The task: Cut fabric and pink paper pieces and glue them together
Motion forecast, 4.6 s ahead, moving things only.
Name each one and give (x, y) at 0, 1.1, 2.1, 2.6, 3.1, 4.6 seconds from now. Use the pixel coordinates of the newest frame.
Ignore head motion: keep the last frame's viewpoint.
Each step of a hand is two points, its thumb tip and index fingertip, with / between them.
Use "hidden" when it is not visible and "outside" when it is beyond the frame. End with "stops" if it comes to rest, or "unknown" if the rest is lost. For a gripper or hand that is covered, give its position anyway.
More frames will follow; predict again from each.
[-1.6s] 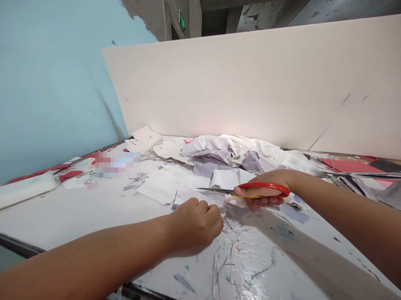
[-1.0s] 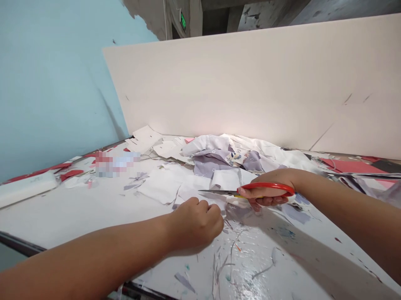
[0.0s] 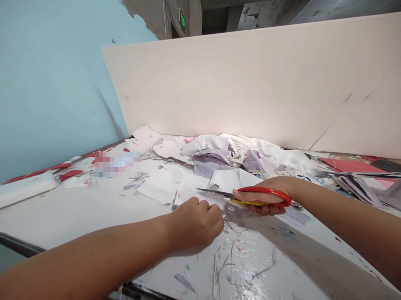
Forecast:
red and yellow handled scissors: (246, 197) (238, 195) (237, 192) stops
large white fabric sheet: (179, 185) (180, 185) (186, 182) (188, 183) (187, 182) (178, 181)
pale lavender fabric rectangle: (206, 197) (195, 194) (199, 203) stops
left hand: (209, 222)/(209, 226) (213, 223)/(212, 224) (184, 171)/(186, 168) (189, 188)/(190, 173) (186, 196)/(188, 177) (194, 220)/(191, 199)
right hand: (231, 192)/(257, 209) (224, 195)/(250, 206) (224, 190)/(248, 204) (225, 191)/(246, 204) (225, 193)/(248, 205) (223, 189)/(247, 205)

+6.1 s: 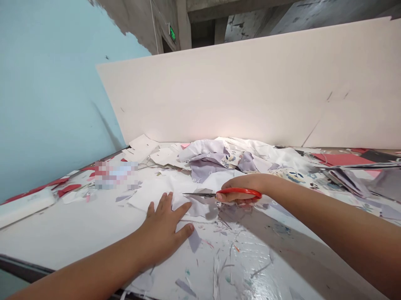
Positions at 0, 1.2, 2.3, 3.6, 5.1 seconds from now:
red and yellow handled scissors: (226, 195) (221, 194) (214, 193) hidden (206, 190)
right hand: (217, 202)/(237, 199) (215, 199)/(231, 203) (207, 202)/(222, 206) unknown

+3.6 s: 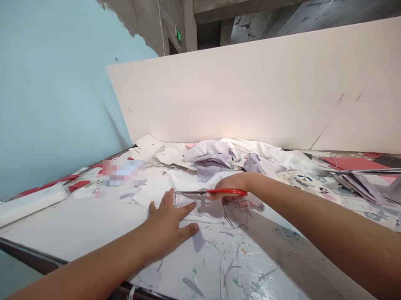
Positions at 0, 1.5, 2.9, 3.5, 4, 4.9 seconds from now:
red and yellow handled scissors: hidden (213, 190) (207, 188) (207, 188) (207, 187) (241, 177)
large white fabric sheet: (177, 184) (176, 183) (172, 181) (172, 180) (172, 180) (193, 180)
left hand: (199, 223)/(192, 203) (163, 191)/(167, 185) (158, 187)/(163, 182) unknown

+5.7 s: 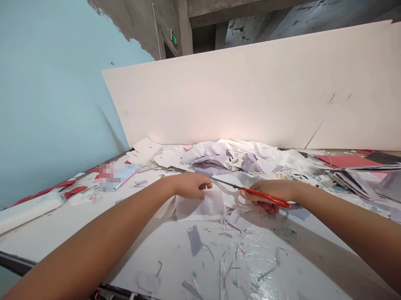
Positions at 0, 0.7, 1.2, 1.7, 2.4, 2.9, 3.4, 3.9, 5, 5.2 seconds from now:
red and yellow handled scissors: (249, 192) (268, 176) (264, 186) (252, 190) (250, 191) (247, 194) (245, 197) (244, 196) (260, 209) (266, 216)
large white fabric sheet: (219, 188) (210, 193) (217, 185) (215, 190) (215, 195) (215, 196) (214, 197) (213, 196) (199, 224) (199, 224)
small white fabric rectangle: (200, 208) (205, 154) (210, 125) (219, 132) (232, 139) (232, 138) (233, 138) (230, 137) (213, 133) (221, 153)
pale lavender fabric rectangle: (203, 204) (207, 151) (212, 121) (222, 127) (235, 132) (236, 130) (236, 131) (233, 129) (214, 128) (222, 149)
left hand: (202, 197)/(205, 195) (202, 147)/(197, 145) (204, 120)/(199, 117) (214, 126)/(210, 125) (228, 134)/(225, 134) (228, 132)/(224, 135) (229, 133)/(220, 139) (224, 133)/(218, 137) (207, 125)/(200, 122) (215, 138)/(210, 132)
right hand: (242, 197)/(262, 206) (262, 183)/(268, 188) (260, 202)/(275, 200) (243, 203)/(262, 201) (244, 203)/(257, 201) (239, 202)/(255, 203) (234, 201)/(251, 206) (234, 200)/(251, 209) (256, 223)/(267, 218) (273, 233)/(279, 227)

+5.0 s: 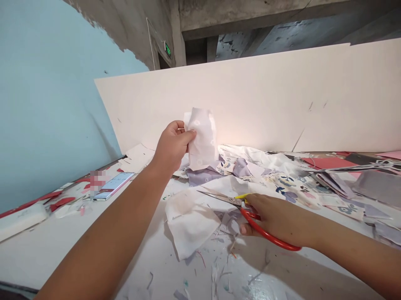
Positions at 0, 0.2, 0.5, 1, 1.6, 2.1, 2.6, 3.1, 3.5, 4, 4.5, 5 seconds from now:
red and yellow handled scissors: (249, 212) (256, 218) (253, 227) stops
small white fabric rectangle: (202, 140) (210, 159) (221, 195) (210, 193) (208, 188) (207, 192) (208, 192) (209, 192) (209, 190) (206, 187) (208, 189) (211, 197)
pale lavender fabric rectangle: (202, 136) (210, 155) (214, 197) (210, 190) (207, 186) (207, 189) (208, 189) (208, 189) (208, 188) (205, 185) (205, 185) (204, 196)
left hand: (196, 133)/(190, 131) (203, 145)/(199, 139) (218, 179)/(222, 172) (197, 191)/(196, 182) (194, 189)/(189, 176) (196, 188)/(189, 182) (195, 189)/(191, 184) (196, 188)/(191, 184) (198, 188)/(194, 183) (194, 184)/(191, 182) (192, 183)/(188, 181) (194, 189)/(192, 184)
right hand: (244, 225)/(255, 220) (260, 234)/(266, 227) (252, 211)/(241, 186) (225, 183)/(228, 178) (224, 179)/(232, 184) (222, 182)/(230, 186) (222, 181)/(229, 184) (223, 179)/(233, 183) (223, 178)/(229, 180) (220, 184)/(223, 183) (222, 180)/(227, 185) (221, 180)/(223, 187)

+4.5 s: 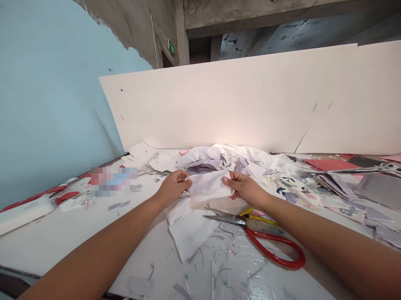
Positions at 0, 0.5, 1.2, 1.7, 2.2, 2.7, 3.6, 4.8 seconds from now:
small white fabric rectangle: (209, 187) (212, 196) (220, 201) (218, 194) (218, 188) (209, 183) (211, 179) (211, 176)
pale lavender fabric rectangle: (206, 183) (205, 194) (213, 195) (191, 179) hidden hidden hidden hidden
left hand: (193, 182)/(189, 179) (195, 187)/(193, 182) (213, 197)/(210, 192) (188, 172)/(186, 176) (200, 180)/(203, 175) (193, 176)/(192, 176) (188, 182)/(191, 178) (196, 176)/(192, 175)
right hand: (223, 179)/(228, 184) (222, 179)/(224, 186) (218, 193)/(224, 183) (225, 175)/(227, 178) (226, 168)/(227, 173) (223, 176)/(228, 177) (235, 179)/(235, 175) (226, 174)/(232, 172)

